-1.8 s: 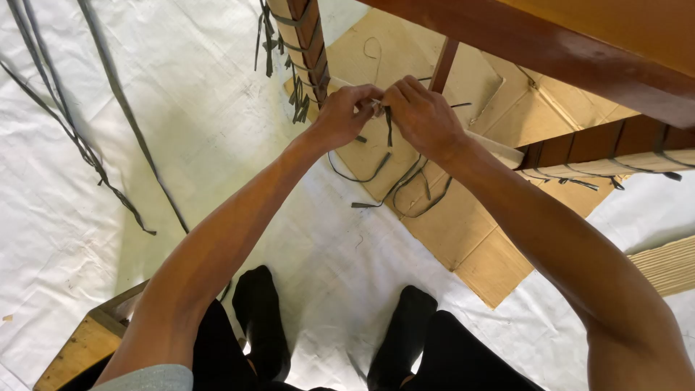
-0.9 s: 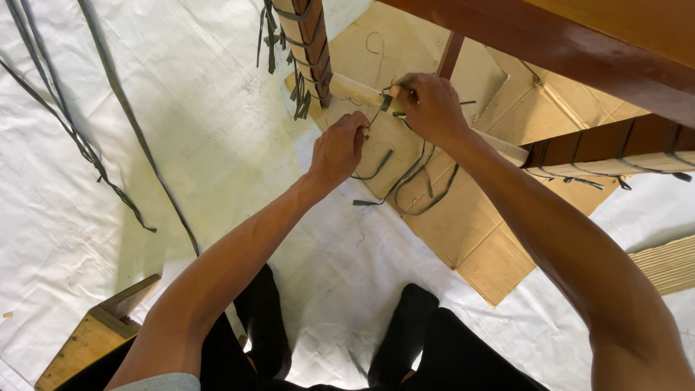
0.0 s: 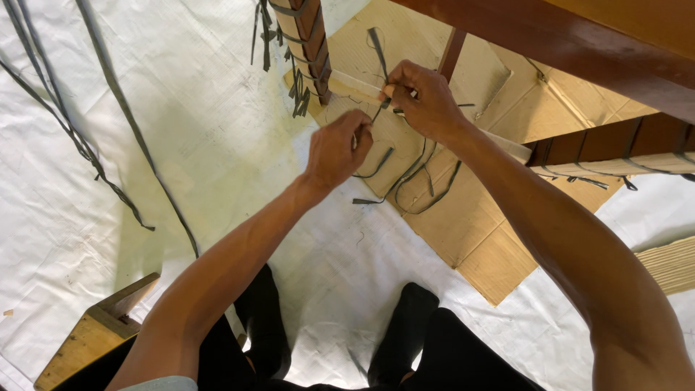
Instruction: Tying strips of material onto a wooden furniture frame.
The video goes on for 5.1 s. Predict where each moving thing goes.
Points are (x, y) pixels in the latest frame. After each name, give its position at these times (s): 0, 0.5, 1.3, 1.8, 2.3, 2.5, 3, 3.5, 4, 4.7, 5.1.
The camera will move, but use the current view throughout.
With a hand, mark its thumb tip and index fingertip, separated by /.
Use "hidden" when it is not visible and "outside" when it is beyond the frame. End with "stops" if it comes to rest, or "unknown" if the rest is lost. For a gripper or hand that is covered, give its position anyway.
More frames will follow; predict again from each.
left hand: (364, 130)/(366, 127) (371, 68)/(371, 75) (381, 96)/(374, 84) (372, 92)/(380, 90) (374, 95)/(373, 94) (370, 93)/(375, 87) (381, 95)/(375, 97) (371, 96)/(370, 96) (372, 93)/(371, 92) (379, 94)/(372, 79) (374, 91)/(373, 79)

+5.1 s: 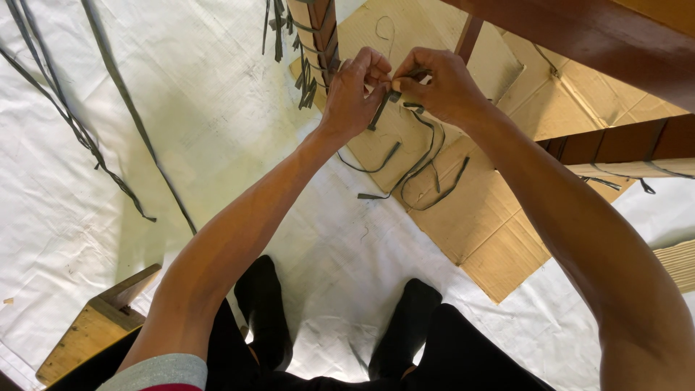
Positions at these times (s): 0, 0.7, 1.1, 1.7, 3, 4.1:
dark rubber strip: (391, 95) (394, 95) (395, 95) (398, 107) stops
dark rubber strip: (359, 169) (359, 169) (359, 169) (359, 169) (381, 122) (396, 95)
left hand: (387, 84)/(387, 72) (387, 86)/(392, 80) (380, 93)/(376, 90) (303, 139)/(315, 128) (389, 87)/(376, 90) (369, 98)/(383, 95)
right hand: (397, 87)/(402, 85) (400, 76)/(406, 79) (395, 85)/(402, 84) (453, 135)/(448, 123) (370, 111)/(374, 111) (406, 42)/(391, 50)

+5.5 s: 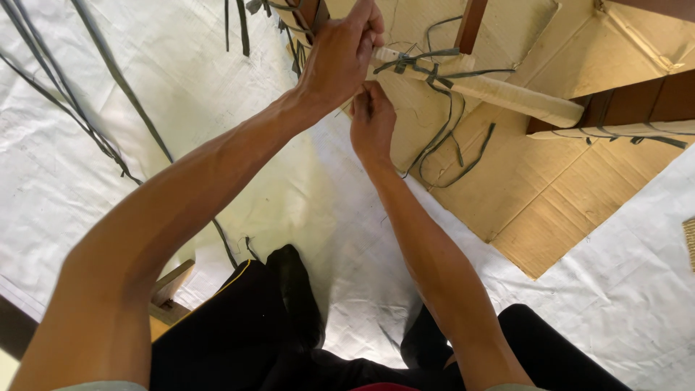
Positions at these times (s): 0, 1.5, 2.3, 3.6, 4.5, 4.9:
dark rubber strip: (369, 67) (366, 61) (355, 53) (363, 51) stops
left hand: (373, 37)/(378, 30) (359, 75)/(344, 67) (347, 70)/(336, 57) (336, 97)/(337, 104) (348, 61)/(362, 48) (360, 54)/(355, 70)
right hand: (358, 96)/(350, 95) (359, 92)/(350, 95) (370, 50)/(353, 31) outside/(378, 1) (363, 44)/(363, 44) (371, 47)/(371, 43)

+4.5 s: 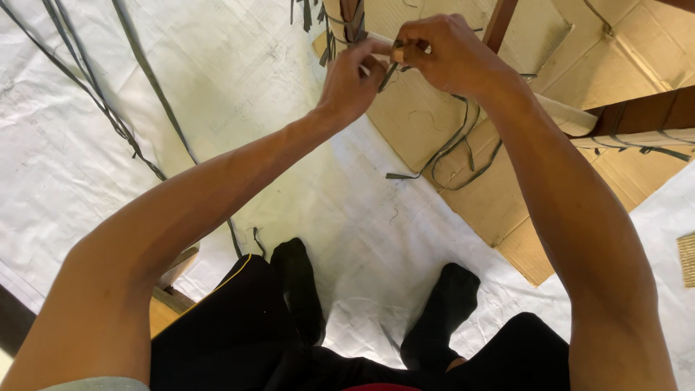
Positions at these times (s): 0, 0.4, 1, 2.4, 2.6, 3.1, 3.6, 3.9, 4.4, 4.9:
dark rubber strip: (394, 59) (396, 60) (396, 53) (403, 43) (408, 46) (408, 39) (407, 51) (412, 36) (402, 43) (397, 47)
left hand: (380, 67)/(396, 56) (393, 61)/(386, 76) (377, 62)/(372, 78) (397, 49)/(395, 46) (398, 49)/(396, 47) (397, 44)/(394, 44) (399, 43)/(396, 41) (394, 43)/(393, 45) (395, 45)/(394, 42) (388, 54)/(391, 44)
right hand: (399, 52)/(399, 52) (406, 55)/(407, 52) (416, 34)/(415, 42) (399, 64)/(399, 64) (405, 59)/(403, 55) (408, 55)/(409, 53) (412, 49)/(410, 46) (408, 37)/(420, 42) (410, 41)/(409, 46) (405, 45)/(406, 46)

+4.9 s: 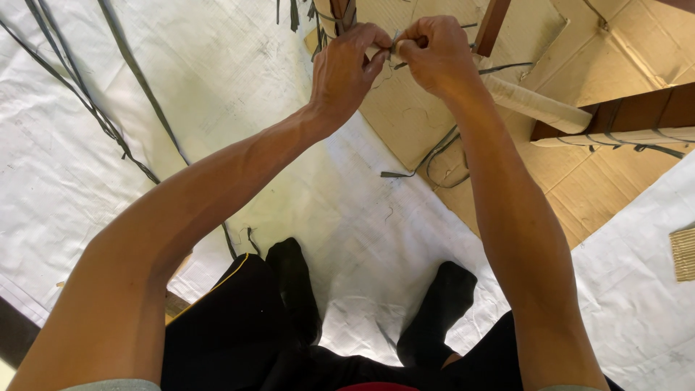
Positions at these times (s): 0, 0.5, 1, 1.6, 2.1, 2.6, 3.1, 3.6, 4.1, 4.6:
dark rubber strip: (429, 153) (429, 153) (429, 153) (429, 153) (429, 153) (434, 187) (495, 177) (517, 157) (510, 150) (514, 151)
left hand: (383, 55)/(385, 45) (387, 54)/(387, 50) (387, 51)/(380, 49) (374, 53)/(377, 49) outside (397, 256)/(407, 249) (422, 143)/(424, 142) (518, 65)/(505, 72) (494, 88)/(506, 80) (524, 94)/(501, 92)
right hand: (400, 46)/(401, 47) (400, 47)/(399, 48) (399, 51)/(399, 48) (428, 38)/(429, 31) (495, 180)/(486, 170) (434, 180)/(427, 170) (490, 142)/(487, 145) (495, 123)/(489, 118) (483, 116)/(477, 114) (486, 112)/(477, 114)

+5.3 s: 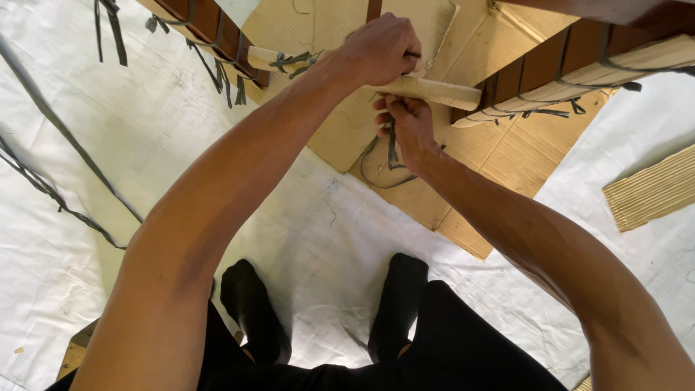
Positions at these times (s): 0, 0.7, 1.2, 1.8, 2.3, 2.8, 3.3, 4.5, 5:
dark rubber strip: (392, 128) (381, 92) (371, 81) (384, 51) (386, 76) (384, 83) (382, 72) (372, 82) (387, 84)
left hand: (416, 61)/(406, 62) (393, 51)/(394, 54) (375, 78)/(367, 77) (390, 90)/(378, 77) (406, 56)/(386, 55) (401, 54)/(387, 52) (387, 82)/(368, 87) (369, 89)/(367, 94) (366, 116)/(366, 107)
right hand: (388, 97)/(380, 97) (375, 113)/(370, 125) (379, 90)/(388, 111) outside/(400, 20) (396, 94)/(391, 106) (376, 96)/(374, 96) (350, 141)/(352, 153) (379, 76)/(380, 76) (400, 42)/(408, 51)

